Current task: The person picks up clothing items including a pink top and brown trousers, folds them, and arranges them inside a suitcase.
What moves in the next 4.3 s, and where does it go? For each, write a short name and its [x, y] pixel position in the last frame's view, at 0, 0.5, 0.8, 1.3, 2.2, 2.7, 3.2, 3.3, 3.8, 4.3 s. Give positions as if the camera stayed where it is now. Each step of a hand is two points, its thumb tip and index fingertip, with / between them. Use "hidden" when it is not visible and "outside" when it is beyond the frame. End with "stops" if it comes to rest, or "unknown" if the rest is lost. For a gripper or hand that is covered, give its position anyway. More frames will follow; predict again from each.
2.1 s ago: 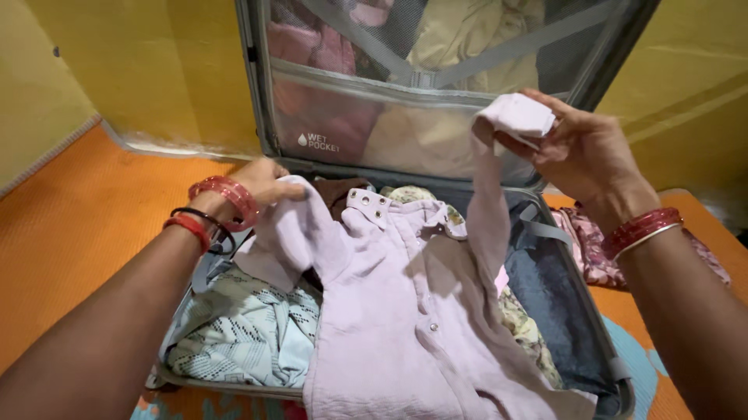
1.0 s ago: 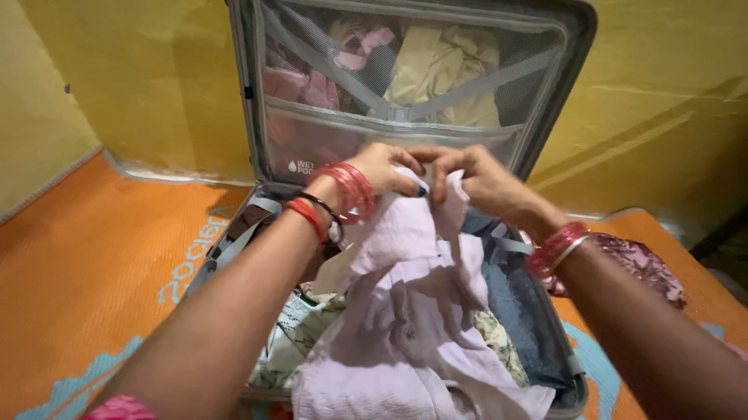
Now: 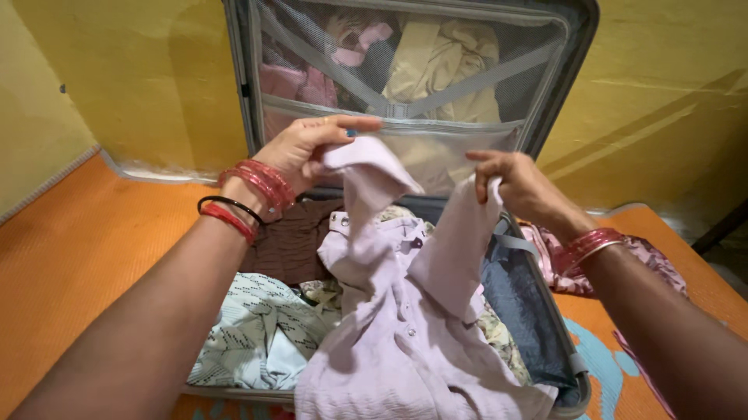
pale lilac button-up shirt: [403, 303] [419, 300] [425, 299] [426, 299] [477, 283] [444, 270] [405, 196] [390, 177] [376, 194] [390, 94]
left hand: [348, 143]/[375, 124] [434, 188]/[442, 173] [442, 181]/[453, 177] [470, 164]/[475, 160] [454, 270]/[458, 241] [373, 254]/[371, 221] [319, 138]/[302, 116] [319, 123]/[297, 92] [266, 164]/[271, 142] [255, 35]/[269, 8]
right hand: [500, 199]/[483, 202] [499, 155]/[490, 151] [485, 169]/[496, 179] [482, 175]/[492, 136] [591, 156]/[565, 141] [677, 81]/[666, 64] [733, 73]/outside [739, 85]/outside [655, 129]/[657, 115] [717, 92]/[717, 81]

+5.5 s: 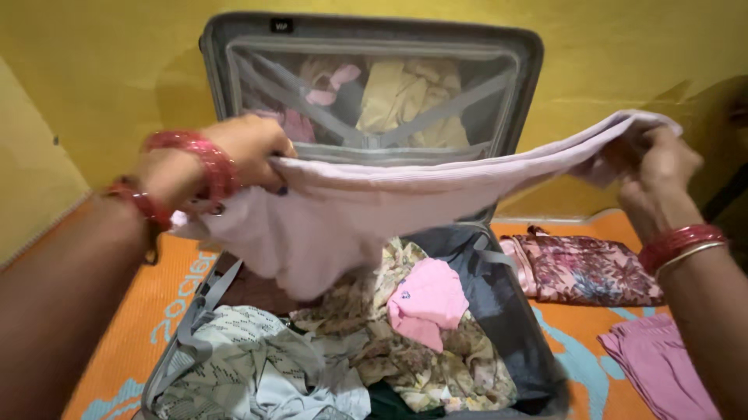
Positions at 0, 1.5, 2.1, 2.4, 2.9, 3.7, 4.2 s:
pale lilac button-up shirt: [356, 210] [361, 297] [344, 308] [339, 311] [329, 308] [318, 309] [352, 308]
left hand: [278, 184]/[290, 159] [339, 377]/[336, 365] [321, 345]/[310, 337] [294, 313]/[282, 313] [262, 340]/[240, 331] [268, 243]/[297, 253] [311, 302]/[283, 290]
right hand: [653, 132]/[645, 122] [462, 162]/[466, 153] [421, 216]/[414, 208] [367, 296]/[357, 287] [323, 341]/[316, 317] [357, 267]/[322, 284] [379, 273]/[374, 271]

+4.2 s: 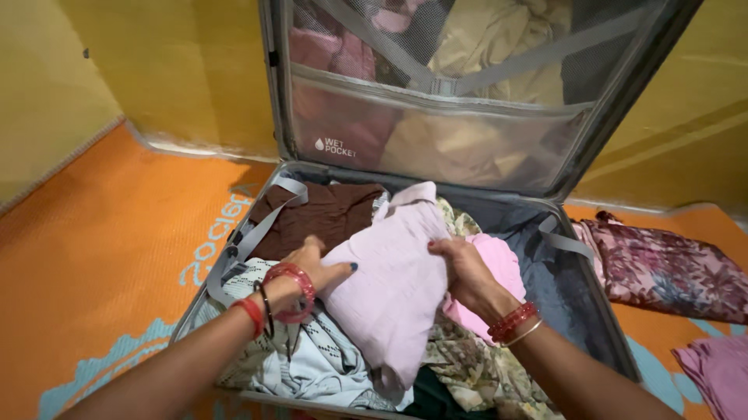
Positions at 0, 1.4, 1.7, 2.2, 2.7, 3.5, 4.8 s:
pale lilac button-up shirt: [392, 280] [449, 244] [533, 269] outside outside outside [685, 358]
folded mauve-pink pants: [719, 373] [719, 373] [719, 373] [719, 373] hidden hidden outside
left hand: [346, 267]/[315, 246] [388, 244]/[424, 234] [463, 237]/[498, 238] [672, 252]/[722, 265] [737, 374]/[704, 352] outside/[716, 364] [716, 389]/[679, 333]
right hand: [430, 246]/[422, 242] [421, 286]/[415, 229] [576, 234]/[603, 193] outside/[746, 286] outside outside outside

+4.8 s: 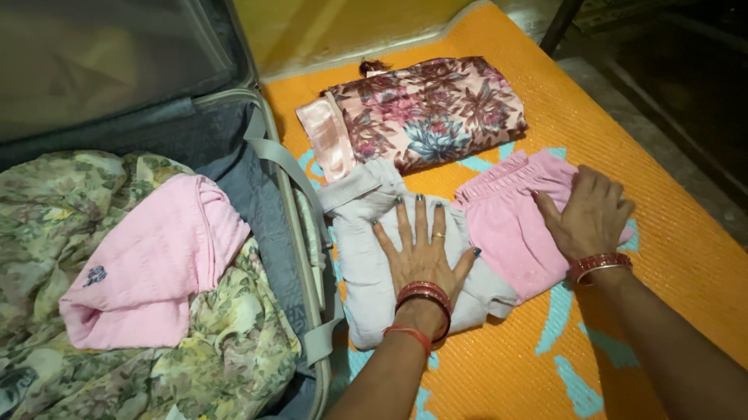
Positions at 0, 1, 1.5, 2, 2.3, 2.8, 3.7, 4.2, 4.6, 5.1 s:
pale lilac button-up shirt: [397, 262] [383, 281] stops
light pink printed T-shirt: [154, 264] [154, 264] [154, 264] [154, 264] [150, 276] [73, 262] [119, 346] outside outside outside
folded mauve-pink pants: [526, 224] [552, 214] [507, 249] stops
left hand: [475, 253]/[437, 205] [463, 249]/[424, 203] [460, 252]/[405, 188] [99, 306]/[102, 274] [68, 341]/[64, 323] outside/[30, 268] [24, 317]/[22, 307] outside outside outside
right hand: [537, 195]/[577, 176] [461, 214]/[480, 171] [430, 233]/[421, 197] [198, 233]/[190, 203] [156, 282]/[154, 259] outside [137, 355]/[139, 329] outside unknown

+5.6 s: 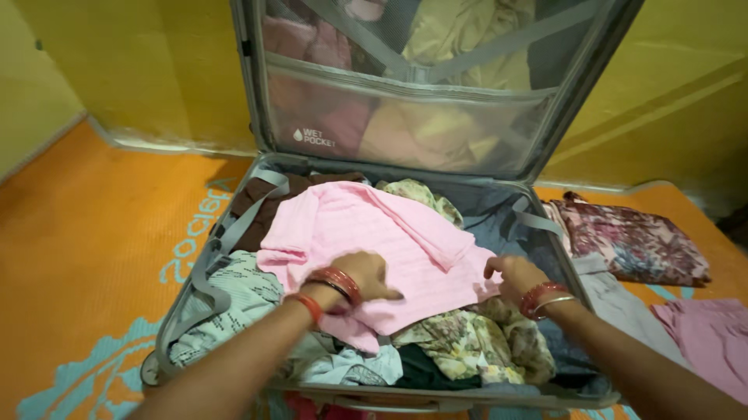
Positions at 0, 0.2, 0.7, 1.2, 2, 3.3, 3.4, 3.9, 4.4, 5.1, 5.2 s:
light pink printed T-shirt: [374, 257] [373, 250] [378, 231] [447, 190] [388, 196] [361, 253] [361, 253] [362, 257] [371, 258] [371, 258] [376, 266]
left hand: [392, 297]/[372, 283] [384, 322]/[381, 290] [351, 212]/[351, 223] [259, 161]/[250, 145] [225, 150]/[231, 146] [239, 269]/[233, 271] [237, 274]/[227, 277] [275, 204]/[256, 188] [286, 191]/[287, 169] [290, 213]/[287, 192] [286, 240]/[289, 219]
right hand: [499, 282]/[488, 274] [488, 295]/[484, 281] [533, 166]/[533, 166] [635, 82]/[631, 84] [600, 178]/[592, 189] [519, 291]/[530, 302] [521, 294]/[532, 303] [490, 238]/[492, 232] [454, 234]/[437, 208] [468, 256]/[472, 246] [470, 277]/[472, 265]

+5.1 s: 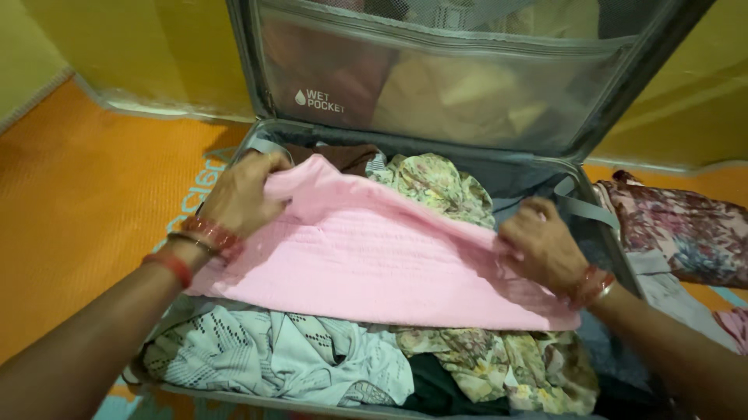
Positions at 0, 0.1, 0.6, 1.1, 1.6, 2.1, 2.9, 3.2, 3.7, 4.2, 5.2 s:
light pink printed T-shirt: [380, 257] [386, 266] [392, 277] [387, 278] [382, 273] [383, 276] [304, 264] [309, 262] [325, 236] [346, 242] outside
left hand: [286, 198]/[282, 174] [280, 232]/[284, 207] [248, 277]/[266, 261] [278, 264]/[275, 249] [386, 299]/[397, 249] [377, 276]/[380, 228] [257, 224]/[249, 220] [240, 234]/[208, 222] [293, 202]/[300, 214] [326, 210]/[379, 219] [717, 260]/outside
right hand: [498, 257]/[505, 245] [500, 283]/[504, 268] [527, 294]/[529, 273] [543, 265]/[534, 255] [533, 267]/[528, 257] [526, 260]/[524, 250] [368, 223]/[365, 226] [376, 251]/[385, 261] [358, 197]/[358, 185] [328, 191]/[330, 190] outside

